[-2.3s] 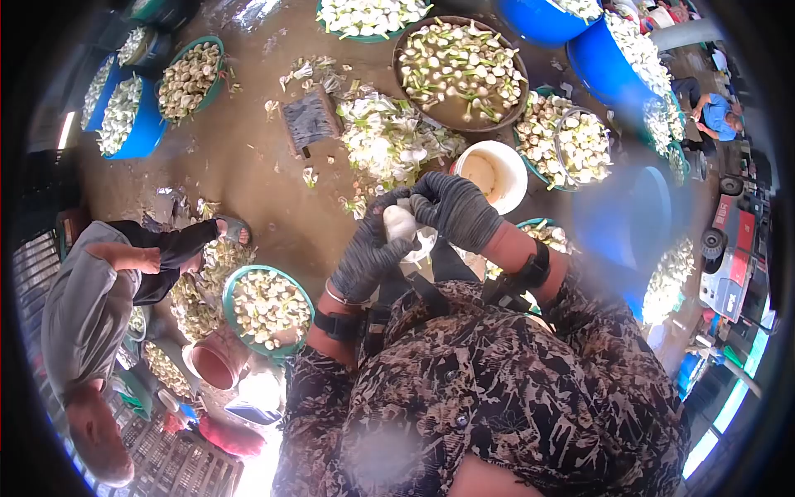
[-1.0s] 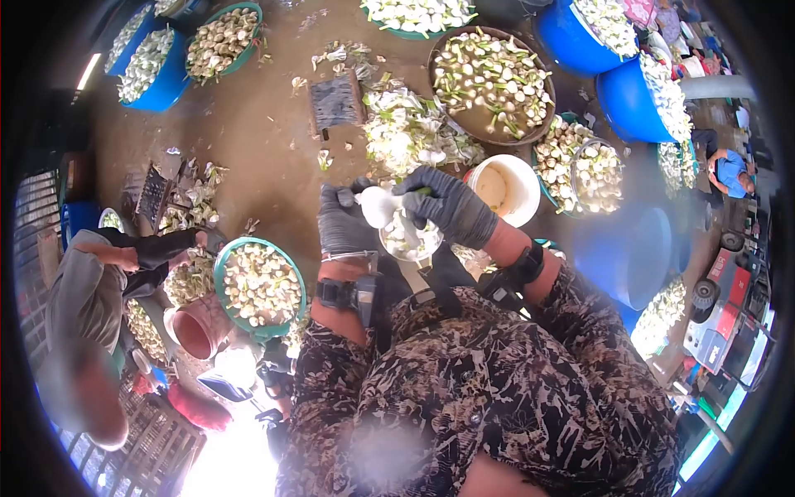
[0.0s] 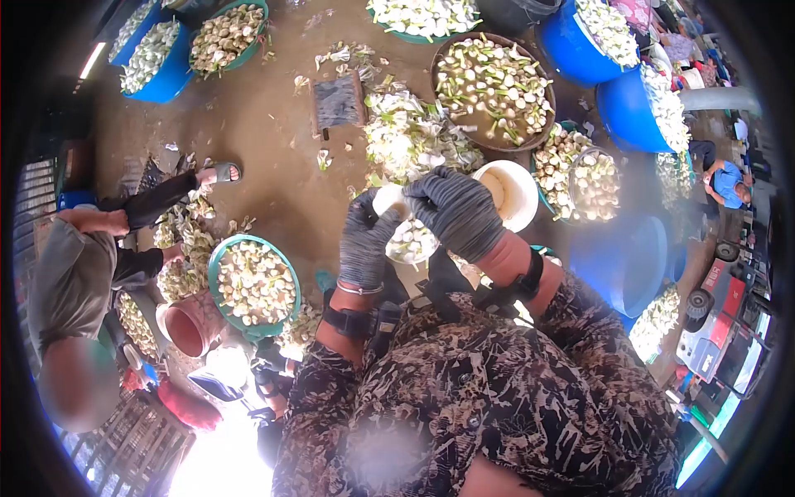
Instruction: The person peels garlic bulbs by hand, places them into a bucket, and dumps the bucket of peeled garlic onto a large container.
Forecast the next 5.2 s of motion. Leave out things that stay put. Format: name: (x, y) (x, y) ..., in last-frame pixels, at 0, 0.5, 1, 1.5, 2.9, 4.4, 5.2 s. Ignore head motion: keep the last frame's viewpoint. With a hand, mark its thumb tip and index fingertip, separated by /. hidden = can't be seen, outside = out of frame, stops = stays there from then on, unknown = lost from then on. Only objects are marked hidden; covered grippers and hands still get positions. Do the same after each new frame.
garlic bulb with green stem: (390, 201) (397, 204) (402, 217) (422, 221) hidden hidden hidden
translucent white bucket with red lettering: (411, 241) (411, 241) (411, 241) (411, 241) (412, 219) (466, 221) (462, 206)
left hand: (396, 210)/(386, 192) (405, 216)/(392, 193) (398, 220)/(402, 183) (448, 244)/(438, 193) (391, 231)/(388, 221) (434, 180)/(442, 190) (415, 155)/(422, 170)
right hand: (417, 200)/(417, 191) (421, 198)/(427, 193) (442, 189)/(441, 169) (433, 208)/(431, 199) (487, 184)/(495, 179) (510, 217)/(504, 226) (513, 200)/(507, 211)

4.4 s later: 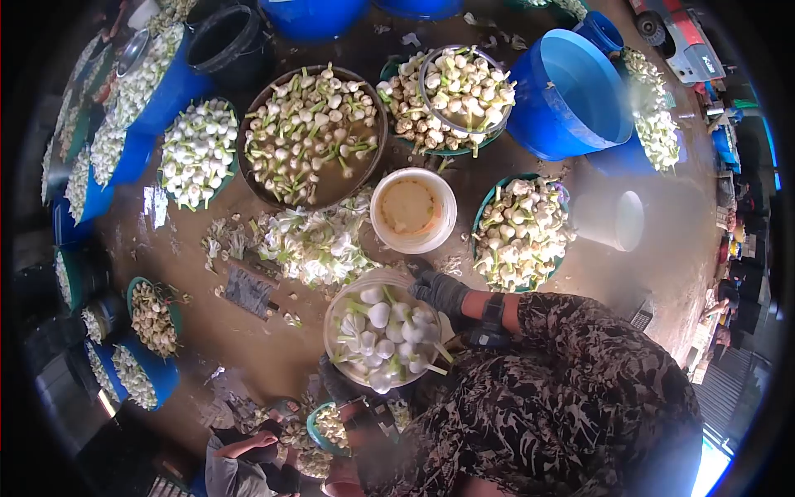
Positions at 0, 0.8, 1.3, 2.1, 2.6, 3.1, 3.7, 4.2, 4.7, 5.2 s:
translucent white bucket with red lettering: (383, 333) (362, 344) (370, 244) (453, 49) (390, 29) (273, 6) outside outside outside outside
left hand: (323, 353)/(342, 335) (291, 366)/(313, 347) (281, 292)/(304, 277) (365, 75)/(377, 81) (307, 66)/(321, 71) (177, 62)/(199, 58) outside outside outside outside
right hand: (408, 290)/(417, 290) (383, 299)/(397, 294) (390, 189)/(401, 195) (482, 29)/(487, 45) (421, 11)/(429, 24) outside outside outside outside outside

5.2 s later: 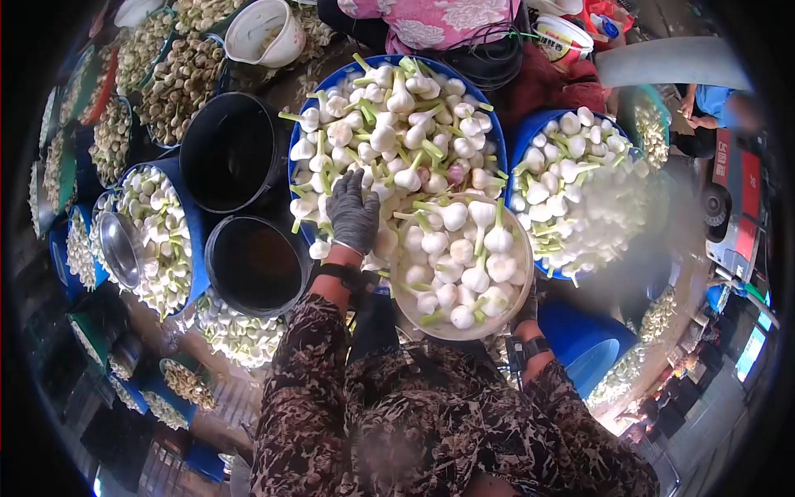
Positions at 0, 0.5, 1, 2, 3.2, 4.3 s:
translucent white bucket with red lettering: (462, 266) (472, 248) (464, 254) (465, 221) (489, 214) (493, 184)
left hand: (376, 194)/(360, 171) (396, 187)/(404, 167) (354, 235)/(364, 206) (401, 214)/(402, 192) (410, 204)/(387, 193) (423, 97)/(419, 75)
right hand: (529, 275)/(508, 270) (552, 279)/(547, 282) (555, 262)/(539, 252) (551, 211)/(563, 222) (575, 206)/(574, 201) (583, 182)/(564, 180)

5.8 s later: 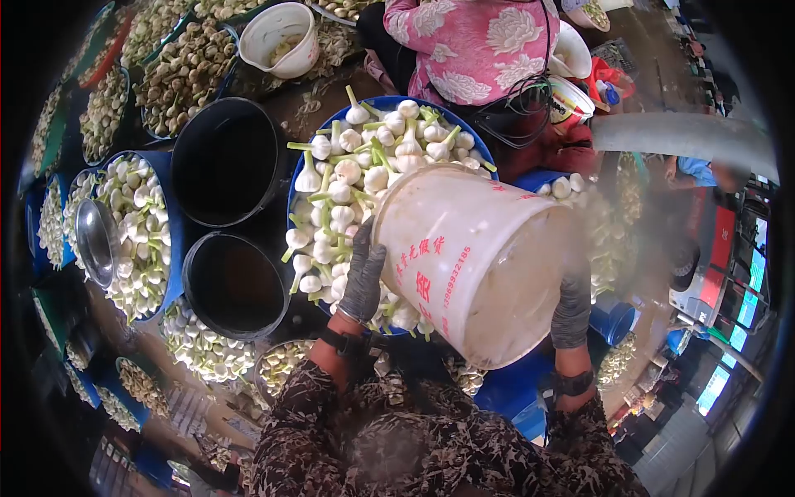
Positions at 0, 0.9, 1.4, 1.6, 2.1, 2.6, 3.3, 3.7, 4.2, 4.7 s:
translucent white bucket with red lettering: (472, 261) (529, 253) (524, 242) (518, 249) (573, 261) (552, 269) (554, 279) (530, 284) (516, 287) (552, 343)
left hand: (383, 243)/(373, 215) (447, 186)/(444, 157) (437, 139)/(432, 115) (448, 146)/(438, 133) (526, 303)/(514, 268) (548, 321)/(547, 311) (548, 343)/(549, 318) (479, 328)/(486, 319) (496, 349)/(501, 330) (532, 423)/(547, 409)
right hand: (570, 267)/(568, 250) (614, 289)/(590, 262) (566, 303)/(586, 280) (599, 299)/(589, 273) (597, 296)/(584, 285) (617, 304)/(623, 288) (622, 303)/(613, 293) (614, 309)/(608, 301) (625, 320)/(631, 306) (601, 391)/(616, 370)

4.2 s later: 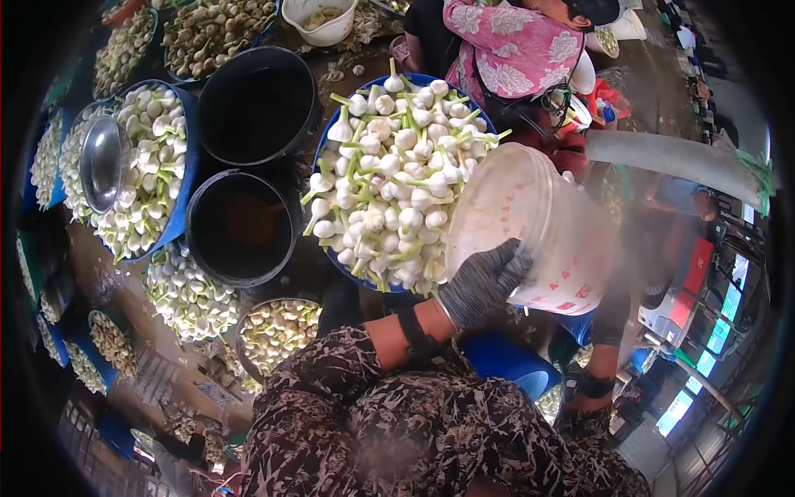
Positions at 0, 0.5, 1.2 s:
translucent white bucket with red lettering: (528, 232) (549, 294) (502, 384)
left hand: (524, 263)/(522, 255) (541, 355)/(553, 341) (421, 189)/(436, 175)
right hand: (611, 276)/(615, 269) (589, 348)/(600, 333) (526, 409)/(523, 410)

